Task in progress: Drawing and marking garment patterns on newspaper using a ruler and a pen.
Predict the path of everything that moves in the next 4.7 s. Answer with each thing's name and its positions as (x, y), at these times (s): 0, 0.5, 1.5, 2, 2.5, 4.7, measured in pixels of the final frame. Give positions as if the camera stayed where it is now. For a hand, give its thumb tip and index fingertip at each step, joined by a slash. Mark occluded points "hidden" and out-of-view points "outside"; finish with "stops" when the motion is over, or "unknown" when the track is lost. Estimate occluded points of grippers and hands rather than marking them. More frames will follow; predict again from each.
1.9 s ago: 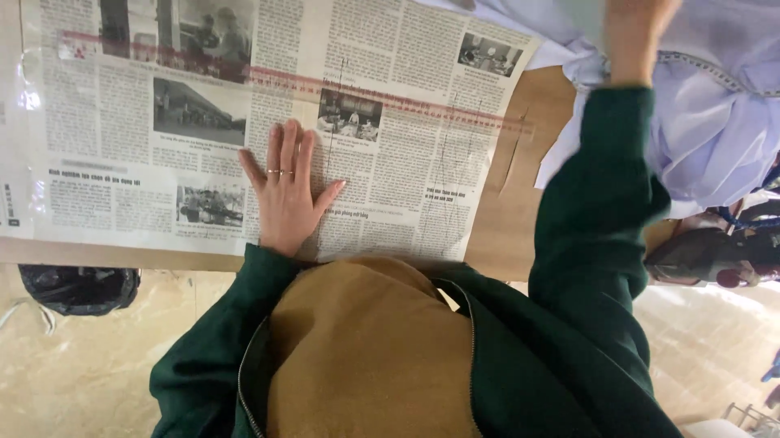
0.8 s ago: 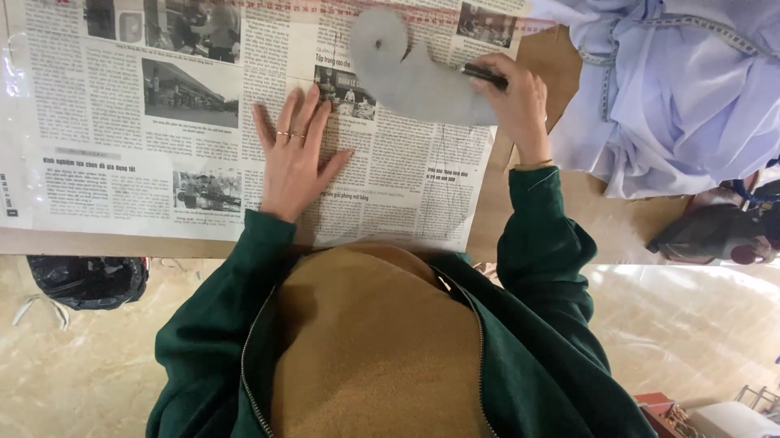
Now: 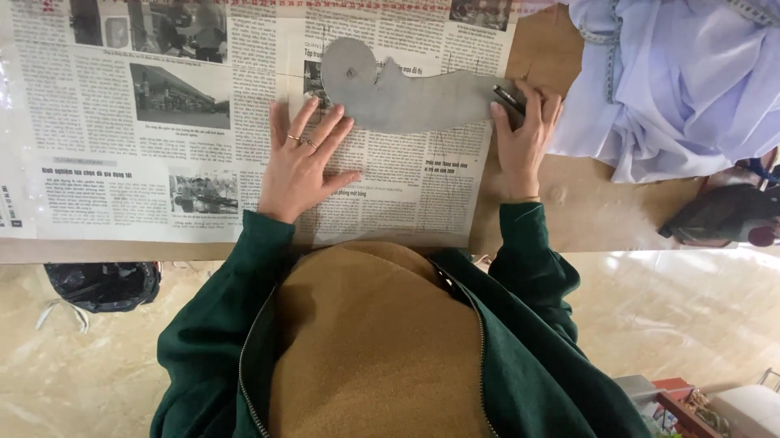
gray French curve template: (408, 100) (406, 103) (411, 100) (412, 100) (414, 101) (355, 71)
black pen: (508, 100) (515, 101) (516, 100) (513, 102) (514, 103) (449, 153)
left hand: (364, 173)/(351, 118) (364, 174)/(352, 123) (365, 168)/(354, 117) (365, 169)/(353, 115) (355, 121)/(347, 128) (380, 99)/(398, 105)
right hand: (496, 102)/(517, 83) (493, 105)/(520, 87) (481, 111)/(520, 84) (480, 112)/(517, 85) (481, 112)/(519, 86) (437, 126)/(444, 126)

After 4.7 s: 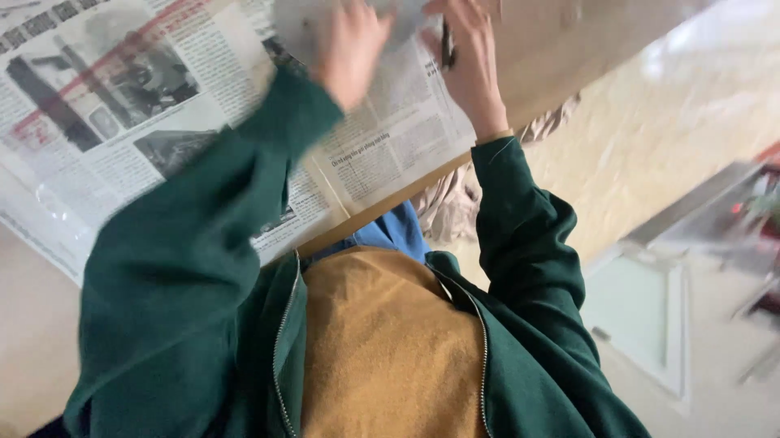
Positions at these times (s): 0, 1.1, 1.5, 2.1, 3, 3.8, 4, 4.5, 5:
gray French curve template: (311, 22) outside outside outside stops
black pen: (447, 43) outside outside (322, 96) (341, 86) (330, 81) (331, 79) (327, 68) (344, 91)
newspaper sheet: (207, 97) (335, 116) (329, 114) (306, 134) (301, 148) stops
left hand: (348, 37)/(368, 31) (383, 179)/(322, 143) (324, 172)/(293, 177) (403, 131)/(331, 169) (400, 129)/(332, 175) stops
right hand: (421, 23)/(427, 18) outside outside (315, 121)/(323, 118) (338, 118)/(347, 109) (318, 107)/(325, 105) (319, 107)/(325, 104) (309, 93)/(317, 91) (332, 118)/(337, 112)

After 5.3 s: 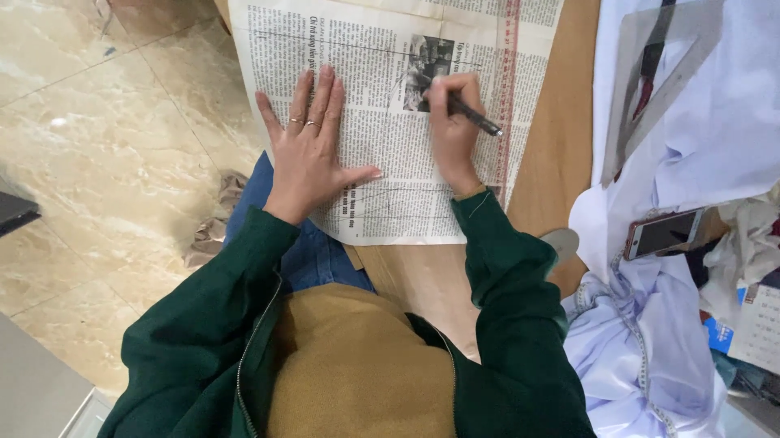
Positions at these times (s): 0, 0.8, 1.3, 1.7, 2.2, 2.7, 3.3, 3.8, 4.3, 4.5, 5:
clear ruler with red markings: (506, 27) (506, 27) (506, 27) (506, 27) (557, 91) (563, 86) (532, 46) (467, 32) (455, 26) (457, 22) (440, 22)
black pen: (463, 109) (473, 113) (471, 119) (477, 110) (506, 105) (572, 167) (536, 296) (551, 314) (548, 272) (543, 263) (536, 255)
newspaper sheet: (378, 49) (378, 49) (378, 49) (378, 49) (404, 61) (435, 8) outside (444, 7) stops
left hand: (388, 174)/(340, 81) (391, 176)/(341, 80) (391, 175)/(341, 80) (392, 174)/(342, 79) (411, 223)/(420, 158) (408, 173)/(457, 127) (441, 142)/(489, 58) (388, 2)/outside outside outside outside
right hand: (438, 81)/(436, 92) (453, 79)/(447, 86) (454, 80)/(449, 86) (474, 83)/(473, 58) (502, 89)/(502, 84) (549, 144)/(567, 156) (546, 260)/(538, 276) (563, 288)/(556, 276) (546, 243)/(540, 249) (538, 233)/(535, 239) (530, 223)/(527, 231)

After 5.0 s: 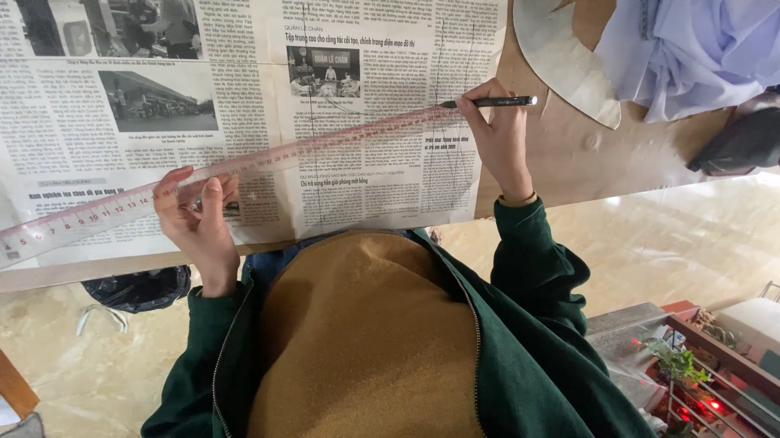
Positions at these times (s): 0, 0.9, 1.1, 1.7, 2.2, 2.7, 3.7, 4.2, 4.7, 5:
clear ruler with red markings: (244, 170) (240, 152) (235, 149) (234, 139) (233, 132) (230, 122) (228, 94) (229, 81) (341, 155) (438, 196)
black pen: (491, 102) (476, 110) (478, 108) (445, 113) (419, 121) (420, 124) (385, 130) (340, 130) (401, 188) (479, 249)
left hand: (210, 179)/(188, 170) (205, 159)/(183, 154) (202, 155)/(179, 148) (199, 142)/(178, 137) (194, 134)/(169, 127) (189, 126)/(170, 112) (191, 85)/(167, 75) (194, 68)/(177, 50) (334, 154)/(332, 145) (409, 173)/(412, 123)
right hand: (457, 95)/(464, 100) (443, 102)/(449, 109) (447, 100)/(453, 106) (412, 108)/(419, 113) (384, 113)/(391, 118) (387, 112)/(394, 116) (354, 116)/(366, 122) (316, 115)/(320, 112) (374, 189)/(387, 188) (457, 240)/(470, 248)

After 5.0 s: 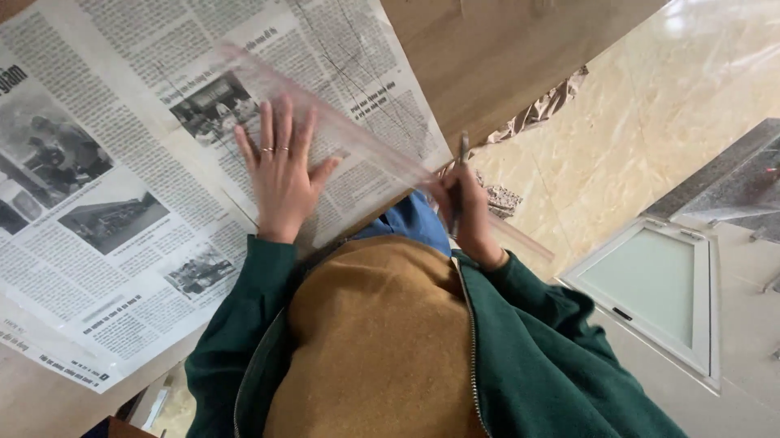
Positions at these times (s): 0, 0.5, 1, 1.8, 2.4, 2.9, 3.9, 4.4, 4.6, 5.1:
clear ruler with red markings: (384, 158) (336, 169) (348, 173) (363, 179) (361, 178) (363, 178) (366, 176) (392, 146) (415, 160) (550, 170)
black pen: (458, 185) (447, 199) (495, 187) (467, 169) (461, 166) (458, 165) (441, 177) (445, 235) (370, 235) (572, 210)
left hand: (342, 153)/(312, 106) (380, 210)/(372, 161) (311, 232)/(328, 198) (346, 191)/(356, 164) (348, 196)/(357, 166) (348, 194)/(357, 166) (351, 197)/(359, 166) (379, 158)/(387, 129) (456, 128)/(452, 136) (379, 132)/(369, 81)
right hand: (433, 188)/(448, 190) (414, 186)/(423, 184) (488, 177)/(474, 183) (462, 167)/(460, 155) (456, 162)/(453, 154) (453, 162)/(449, 154) (436, 169)/(433, 164) (449, 224)/(426, 205) (359, 226)/(349, 213) (551, 186)/(536, 199)

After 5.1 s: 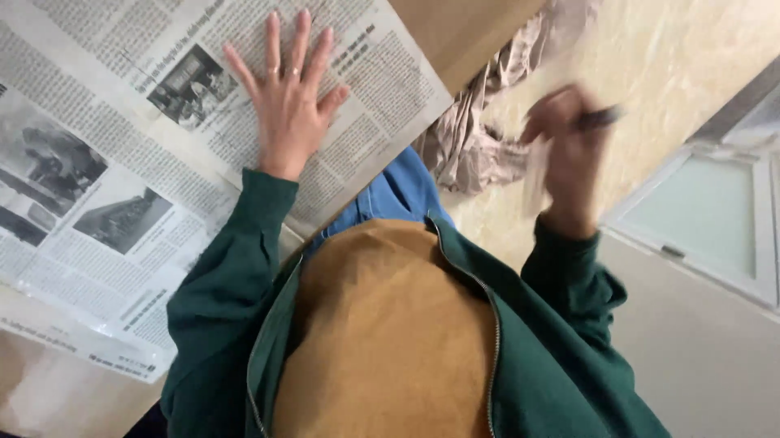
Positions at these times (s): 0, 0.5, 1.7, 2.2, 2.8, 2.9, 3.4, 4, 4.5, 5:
clear ruler with red markings: (555, 79) (341, 37) (346, 42) (346, 44) (354, 56) (355, 56) (354, 60) (435, 104) outside outside
black pen: (587, 122) (475, 183) (469, 175) (470, 175) (501, 130) (472, 113) (484, 127) (495, 125) outside (428, 56)
left hand: (355, 81)/(333, 25) (342, 76)/(344, 41) (389, 91)/(382, 60) (388, 91)/(382, 62) (414, 107)/(377, 61) (415, 109)/(377, 61) (415, 107)/(377, 64) (394, 92)/(368, 65) (387, 101)/(361, 80) (373, 112)/(339, 94)
right hand: (558, 98)/(542, 118) (459, 171)/(464, 190) (459, 172)/(464, 177) (459, 173)/(463, 175) (504, 121)/(480, 122) (462, 104)/(452, 102) (464, 116)/(464, 125) (478, 132)/(478, 131) outside (400, 85)/(408, 73)

